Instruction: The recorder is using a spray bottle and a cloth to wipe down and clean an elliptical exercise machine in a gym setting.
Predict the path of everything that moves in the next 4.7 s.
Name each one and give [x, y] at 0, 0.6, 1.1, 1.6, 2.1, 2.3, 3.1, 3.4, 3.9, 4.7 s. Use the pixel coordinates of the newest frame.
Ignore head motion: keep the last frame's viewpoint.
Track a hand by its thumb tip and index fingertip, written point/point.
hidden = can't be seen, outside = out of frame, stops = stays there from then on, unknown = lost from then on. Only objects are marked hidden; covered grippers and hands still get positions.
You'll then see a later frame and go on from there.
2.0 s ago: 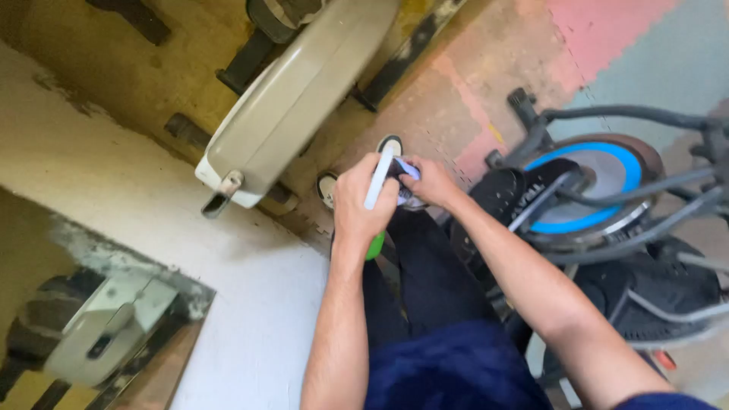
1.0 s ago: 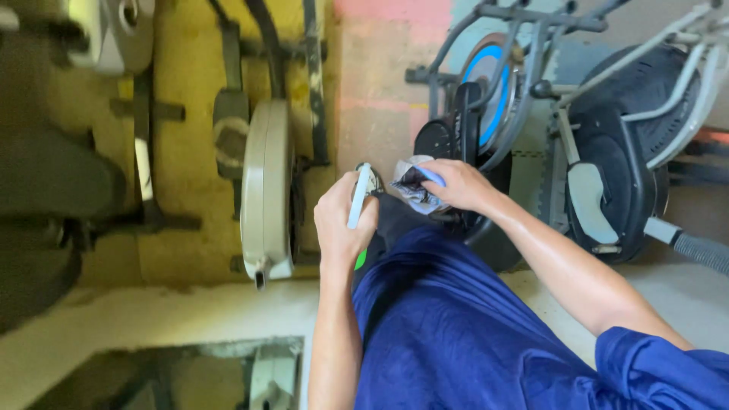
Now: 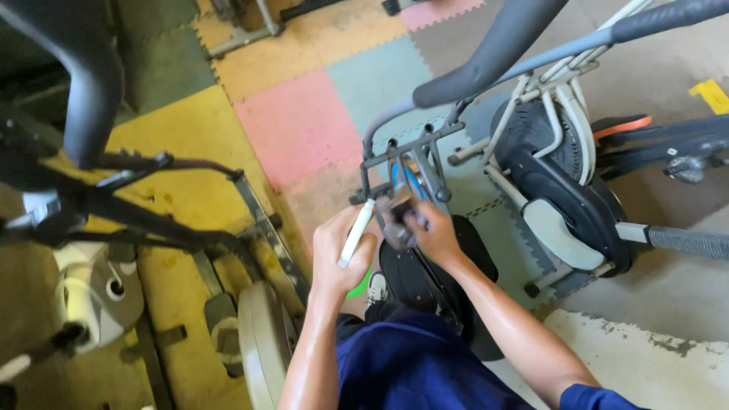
green spray bottle with white nozzle: [358, 255] [500, 145] [576, 132] [517, 128] [524, 121] [534, 131] [534, 141] [598, 165] [501, 172] [380, 158]
stained pale blue cloth: [400, 216] [658, 160] [655, 208] [653, 121] [577, 100] outside [609, 74] outside [541, 115] [486, 58]
left hand: [365, 237]/[372, 210] [528, 128]/[556, 112] [618, 124]/[645, 119] [543, 109]/[561, 94] [549, 104]/[569, 82] [559, 113]/[580, 97] [557, 128]/[575, 110] [620, 155]/[647, 131] [516, 153]/[529, 121] [390, 134]/[388, 112]
right hand: [407, 220]/[405, 206] [644, 173]/[685, 155] [654, 221]/[676, 208] [592, 117]/[616, 111] [580, 131]/[572, 113] [726, 122]/outside [591, 102]/[606, 75] outside [507, 128]/[510, 111] [456, 84]/[449, 47]

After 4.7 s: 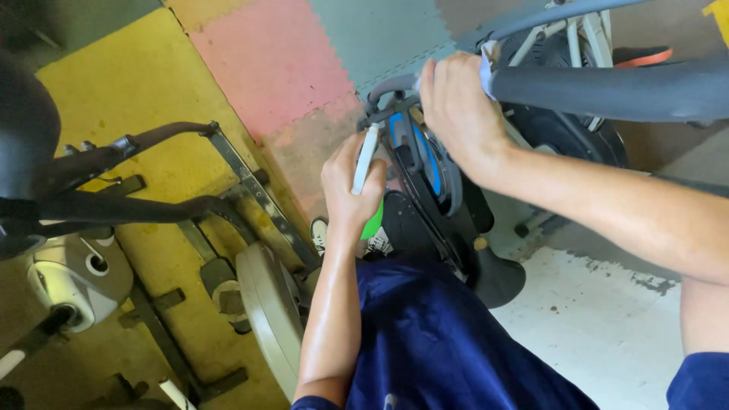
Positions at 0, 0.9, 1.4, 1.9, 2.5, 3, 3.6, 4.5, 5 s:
green spray bottle with white nozzle: [368, 189] [353, 143] [357, 136] [385, 110] [369, 114] [366, 112] [368, 112] stops
stained pale blue cloth: [484, 71] [413, 42] [373, 64] [471, 75] [436, 76] [422, 71] [413, 84] [452, 48] [442, 91]
left hand: [377, 163]/[373, 135] [358, 119]/[357, 95] [363, 119]/[360, 97] [405, 94]/[404, 86] [382, 100]/[384, 85] [380, 100]/[381, 82] [380, 100]/[383, 80] [387, 100]/[389, 84] [389, 102]/[391, 84]
right hand: [449, 99]/[440, 57] [386, 56]/[390, 48] [357, 75]/[365, 67] [489, 58]/[482, 59] [417, 76]/[413, 63] [414, 66]/[415, 56] [423, 83]/[412, 74] [449, 53]/[454, 38] [443, 108]/[440, 79]

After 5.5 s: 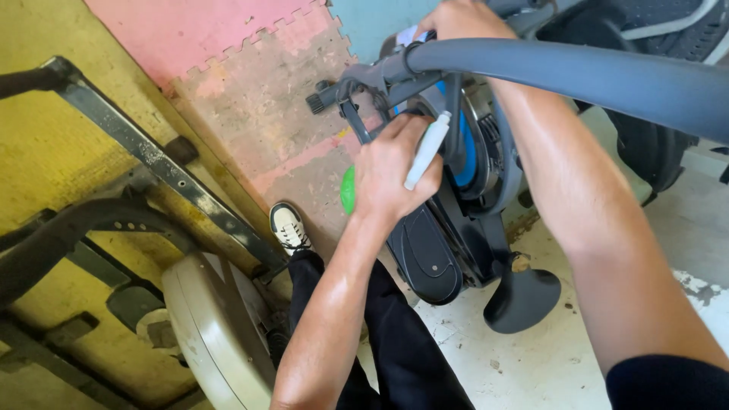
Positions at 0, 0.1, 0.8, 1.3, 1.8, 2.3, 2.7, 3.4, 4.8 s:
green spray bottle with white nozzle: [393, 167] [392, 170] [385, 172] [388, 176] [387, 180] [381, 184] [388, 190] [400, 192] [385, 189]
stained pale blue cloth: [410, 38] [408, 45] [447, 25] [471, 133] [449, 81] [459, 97] [444, 90] [417, 81] [404, 62]
left hand: [430, 155]/[429, 132] [429, 158]/[430, 131] [422, 159]/[423, 126] [420, 160]/[423, 129] [416, 166]/[422, 132] [408, 173]/[411, 144] [410, 180]/[413, 151] [421, 184]/[425, 154] [401, 182]/[403, 157]
right hand: [424, 54]/[420, 33] [425, 57]/[418, 44] [460, 50]/[442, 31] [469, 157]/[467, 138] [437, 82]/[473, 60] [450, 109]/[471, 88] [459, 84]/[471, 66] [453, 91]/[441, 81] [397, 71]/[399, 55]

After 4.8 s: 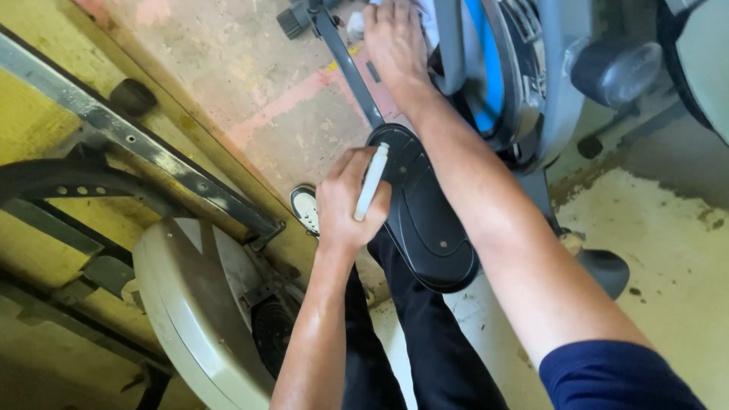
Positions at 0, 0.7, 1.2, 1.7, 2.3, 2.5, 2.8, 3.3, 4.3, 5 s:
green spray bottle with white nozzle: [359, 194] [379, 178] [368, 184] [359, 180] [356, 182] [353, 181] [353, 178] [354, 182] [356, 181] [350, 181]
stained pale blue cloth: [387, 20] [419, 140] [387, 97] [371, 86] [368, 75] [380, 108] [357, 71] [399, 139] [397, 127] [417, 125]
left hand: [377, 185]/[379, 152] [388, 143]/[383, 141] [370, 166]/[367, 141] [368, 166]/[367, 142] [367, 169]/[368, 147] [367, 167]/[366, 146] [367, 167]/[366, 146] [365, 168]/[363, 146] stops
right hand: [379, 33]/[381, 13] [432, 156]/[425, 133] [402, 120]/[393, 93] [375, 105]/[378, 74] [383, 93]/[375, 72] [392, 121]/[382, 96] [368, 73]/[365, 65] [407, 153]/[395, 132] [396, 153]/[391, 150] [394, 153]/[397, 140]

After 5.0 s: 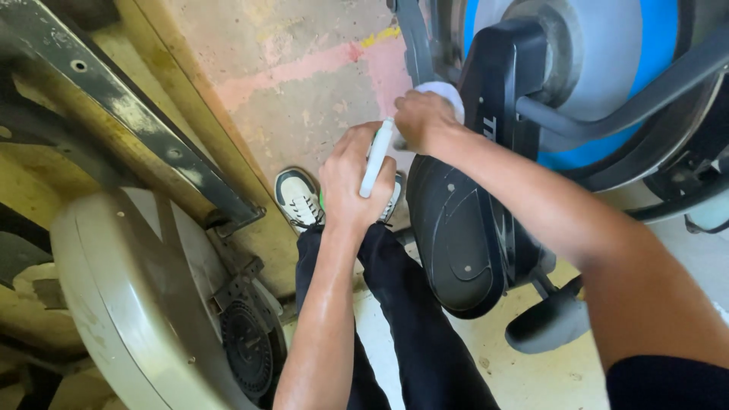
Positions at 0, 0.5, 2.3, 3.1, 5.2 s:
green spray bottle with white nozzle: [363, 174] [360, 170] [346, 166] [331, 168] [361, 170]
stained pale blue cloth: [437, 102] [404, 43] outside outside hidden
left hand: [380, 157]/[383, 124] [376, 155]/[375, 122] [362, 151]/[361, 107] [351, 151]/[350, 109] [387, 163]/[397, 118]
right hand: [404, 135]/[409, 118] [409, 25]/[409, 16] outside outside outside

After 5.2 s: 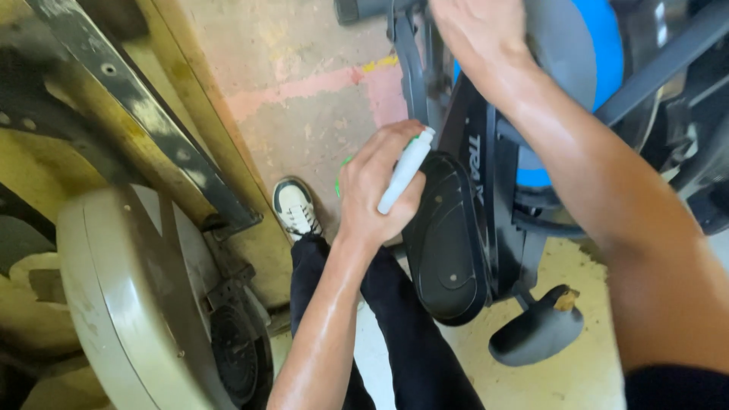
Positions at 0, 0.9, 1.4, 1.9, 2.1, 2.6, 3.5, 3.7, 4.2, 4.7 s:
green spray bottle with white nozzle: [384, 177] [384, 214] [403, 247] [364, 268] [367, 266] stops
stained pale blue cloth: hidden [460, 114] [474, 168] [406, 220] [410, 217] [419, 210] [412, 177] [409, 162] [425, 204] [417, 159]
left hand: [407, 172]/[420, 134] [410, 203]/[414, 177] [431, 234]/[430, 205] [381, 252]/[379, 226] [383, 251]/[381, 223] [392, 252]/[386, 223] [396, 256]/[392, 223] [395, 254]/[391, 221] [394, 254]/[392, 224] [398, 256]/[398, 227]
right hand: [458, 8]/[458, 14] [477, 120]/[468, 95] [482, 186]/[497, 160] [392, 239]/[384, 217] [398, 232]/[388, 213] [404, 228]/[398, 204] [416, 198]/[404, 180] [411, 172]/[401, 159] [429, 219]/[415, 204] [414, 179]/[413, 153]

